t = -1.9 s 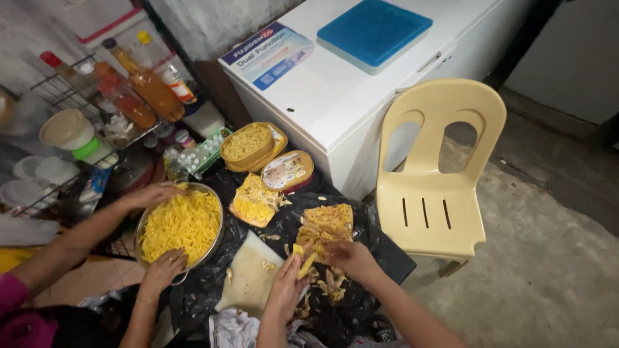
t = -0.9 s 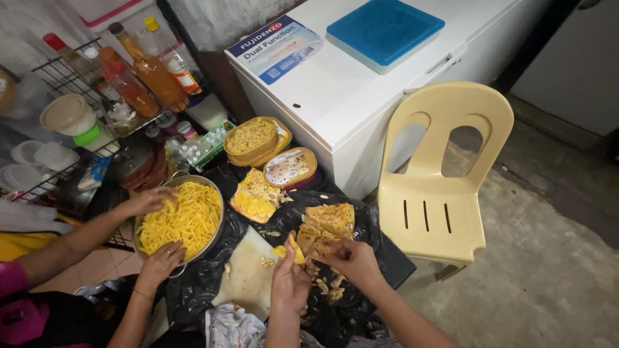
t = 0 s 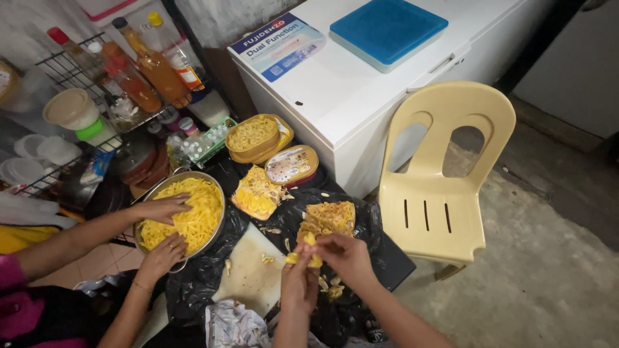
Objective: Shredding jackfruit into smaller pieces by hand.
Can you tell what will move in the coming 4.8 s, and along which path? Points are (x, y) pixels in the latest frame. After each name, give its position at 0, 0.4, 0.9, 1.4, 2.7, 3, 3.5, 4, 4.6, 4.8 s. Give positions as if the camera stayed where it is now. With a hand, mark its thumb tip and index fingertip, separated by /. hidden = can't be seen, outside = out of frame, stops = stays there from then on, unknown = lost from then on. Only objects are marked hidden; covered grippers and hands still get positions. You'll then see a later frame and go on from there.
yellow jackfruit pod: (307, 253) (293, 260) (266, 271) (197, 237) hidden hidden hidden hidden hidden hidden
brownish fibrous jackfruit chunk: (329, 221) (329, 221) (329, 221) (329, 221) (317, 219) (317, 215) (322, 216) (323, 217) (327, 219) (329, 218)
left hand: (307, 249)/(306, 244) (286, 256)/(291, 239) (250, 252)/(270, 241) (177, 242)/(193, 225) (324, 260)/(326, 247) (323, 262)/(322, 252) (327, 258)/(325, 254) (327, 257)/(322, 254) (330, 255)/(327, 252) (331, 254)/(327, 251)
right hand: (317, 251)/(318, 243) (330, 243)/(333, 241) (321, 275)/(321, 266) (331, 273)/(331, 270) (335, 263)/(343, 238) (337, 260)/(345, 243) (336, 265)/(339, 257) (335, 269)/(335, 257) (330, 265)/(338, 261) (334, 263)/(339, 262)

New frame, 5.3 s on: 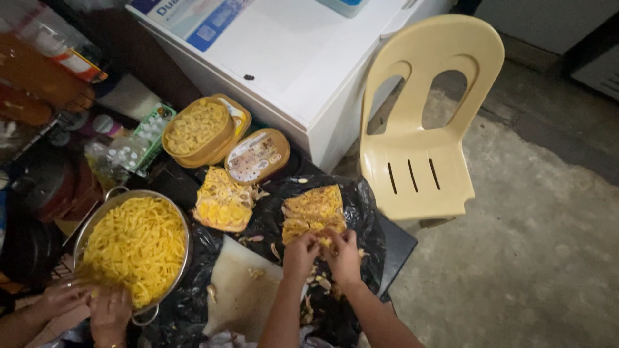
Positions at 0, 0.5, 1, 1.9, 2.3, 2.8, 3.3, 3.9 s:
left hand: (319, 243)/(315, 241) (316, 244)/(312, 241) (326, 246)/(319, 231) (311, 241)/(310, 229) (323, 253)/(317, 241) (322, 246)/(313, 236) (320, 247)/(311, 235) (322, 250)/(314, 240)
right hand: (325, 248)/(328, 230) (325, 247)/(340, 224) (330, 246)/(339, 221) (336, 246)/(339, 226) (336, 247)/(334, 240) (332, 245)/(335, 225) (328, 245)/(326, 228) (325, 246)/(326, 226)

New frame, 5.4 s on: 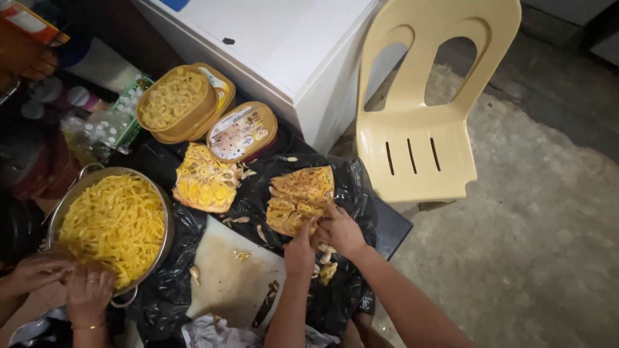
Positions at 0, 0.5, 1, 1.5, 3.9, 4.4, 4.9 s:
left hand: (317, 235)/(309, 219) (303, 241)/(306, 242) (313, 245)/(307, 235) (315, 243)/(311, 236) unknown
right hand: (320, 231)/(323, 229) (322, 229)/(325, 223) (317, 245)/(311, 236) (313, 244)/(309, 235) outside outside outside

